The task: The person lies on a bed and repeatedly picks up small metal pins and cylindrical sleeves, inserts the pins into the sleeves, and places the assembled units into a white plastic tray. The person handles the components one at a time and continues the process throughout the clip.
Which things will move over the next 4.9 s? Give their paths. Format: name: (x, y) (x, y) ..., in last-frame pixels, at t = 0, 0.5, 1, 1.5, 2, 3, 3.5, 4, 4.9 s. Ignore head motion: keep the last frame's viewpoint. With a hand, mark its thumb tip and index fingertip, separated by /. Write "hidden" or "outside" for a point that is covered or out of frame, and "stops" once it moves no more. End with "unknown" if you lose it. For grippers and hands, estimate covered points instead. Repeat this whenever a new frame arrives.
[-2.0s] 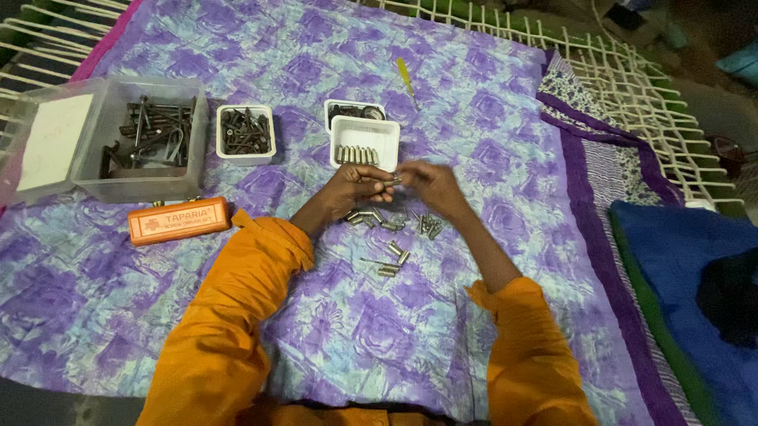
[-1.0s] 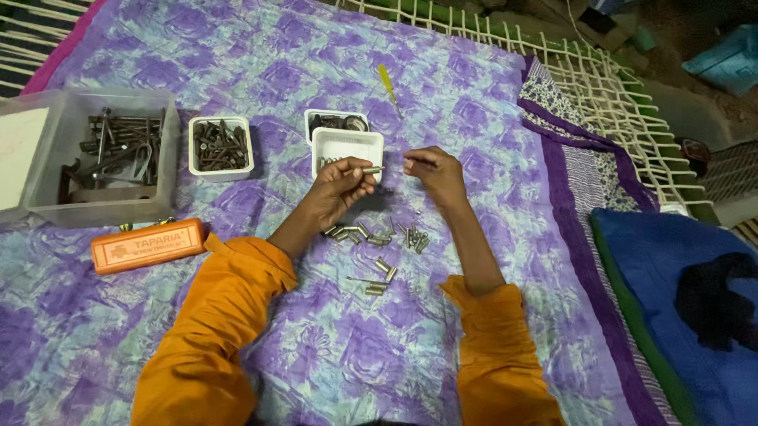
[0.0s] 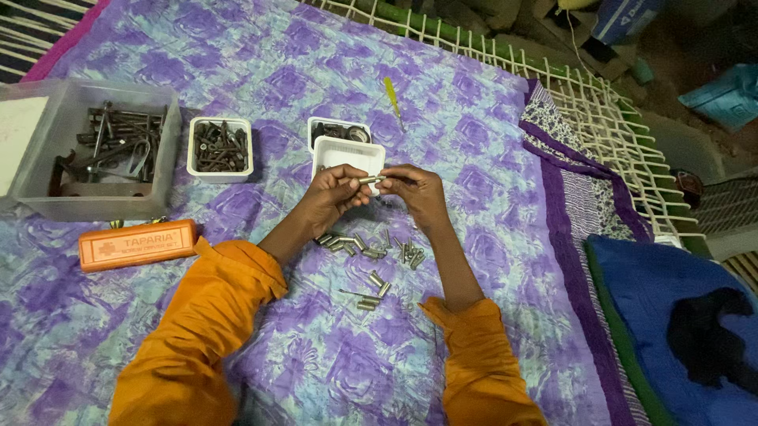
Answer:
right hand: (386, 181)/(382, 172) (386, 181)/(383, 182) (384, 176)/(390, 190) (386, 189)/(383, 177) (388, 181)/(390, 196) (384, 188)/(383, 182) stops

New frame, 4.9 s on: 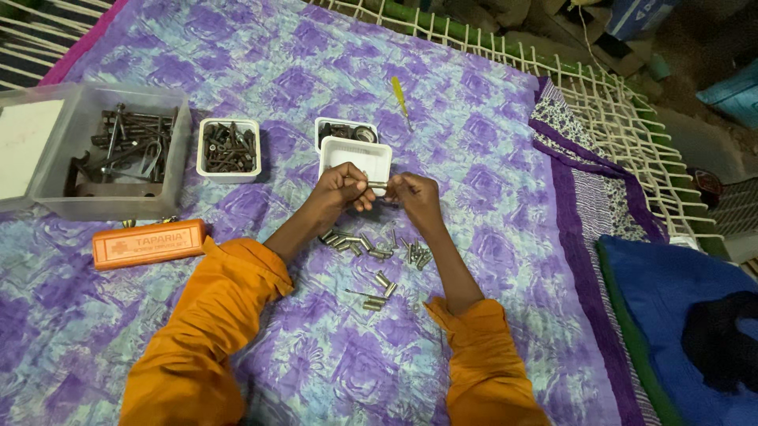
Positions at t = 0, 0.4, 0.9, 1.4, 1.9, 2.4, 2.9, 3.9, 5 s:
right hand: (392, 175)/(386, 186) (389, 183)/(386, 182) (382, 190)/(384, 182) (386, 178)/(380, 190) (379, 192)/(381, 180) (382, 185)/(378, 182) (378, 185)/(374, 182) (382, 178)/(372, 193) (373, 191)/(381, 192)

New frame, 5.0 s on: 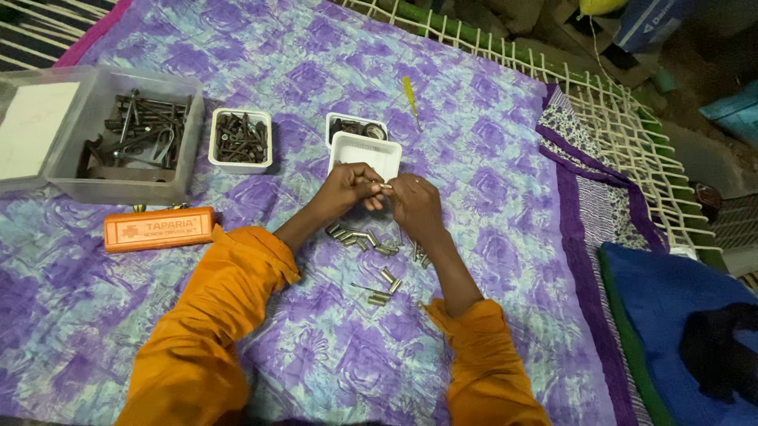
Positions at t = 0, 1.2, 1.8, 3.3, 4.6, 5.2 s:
left hand: (379, 185)/(382, 186) (356, 185)/(360, 153) (360, 193)/(358, 165) (363, 181)/(359, 159) (388, 248)/(395, 242) (376, 263)/(386, 253)
right hand: (385, 189)/(391, 190) (390, 169)/(392, 168) (396, 181)/(382, 163) (420, 214)/(418, 202) (403, 220)/(397, 213) (404, 261)/(395, 245)

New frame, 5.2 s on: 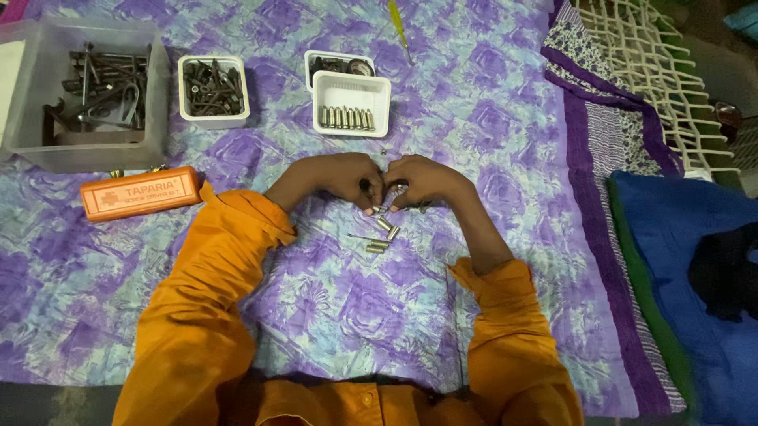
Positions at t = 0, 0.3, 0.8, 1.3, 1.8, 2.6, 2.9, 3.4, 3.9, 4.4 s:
thin metal pin: hidden hidden hidden hidden hidden hidden hidden (382, 168) (385, 163) (380, 147)
left hand: (368, 216)/(378, 205) (370, 201)/(377, 197) (363, 215)/(373, 203) (368, 213)/(375, 206) (378, 214)/(394, 208) (373, 189)/(379, 190) (367, 189)/(380, 185) (368, 166)/(373, 160) (375, 159)/(375, 155) (374, 140)/(372, 143)
right hand: (397, 212)/(387, 196) (388, 210)/(385, 189) (387, 205)/(385, 194) (402, 203)/(399, 196) (402, 185)/(398, 183) (405, 178)/(400, 171) (402, 175)/(398, 166) (398, 164)/(394, 158) (396, 165)/(391, 162) (406, 154)/(403, 155)

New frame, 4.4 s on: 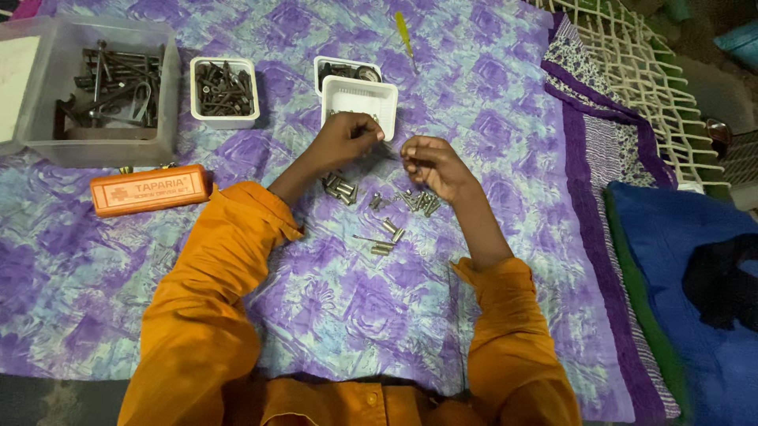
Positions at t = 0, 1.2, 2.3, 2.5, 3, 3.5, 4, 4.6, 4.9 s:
right hand: (410, 151)/(407, 153) (405, 161)/(406, 156) (402, 143)/(399, 144) (401, 144)/(401, 144) (402, 147)/(401, 142) (398, 156)/(393, 146) (398, 151)/(397, 145) stops

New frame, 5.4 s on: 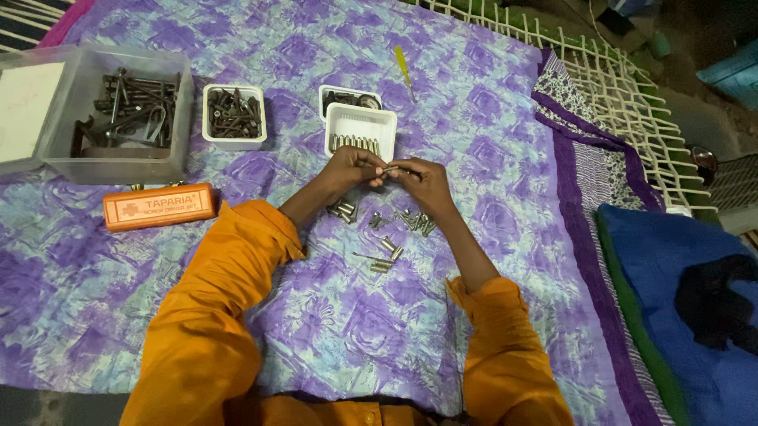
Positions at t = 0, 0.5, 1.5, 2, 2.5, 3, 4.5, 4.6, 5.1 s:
thin metal pin: (390, 169) (395, 176) (389, 167) (386, 165) (389, 166) (392, 164) (385, 153) (388, 154) (389, 166)
left hand: (380, 171)/(384, 169) (381, 174)/(386, 163) (376, 163)/(377, 156) (373, 159)/(374, 153) (380, 164)/(380, 158) (383, 167)/(386, 161) (373, 154)/(379, 149) (375, 154)/(379, 151) (382, 169)/(387, 153)
right hand: (392, 174)/(389, 165) (387, 180)/(388, 169) (403, 168)/(403, 163) (399, 168)/(394, 160) (394, 171)/(392, 165) (392, 173)/(392, 156) (403, 174)/(402, 164) (409, 166)/(410, 154) (394, 174)/(393, 164)

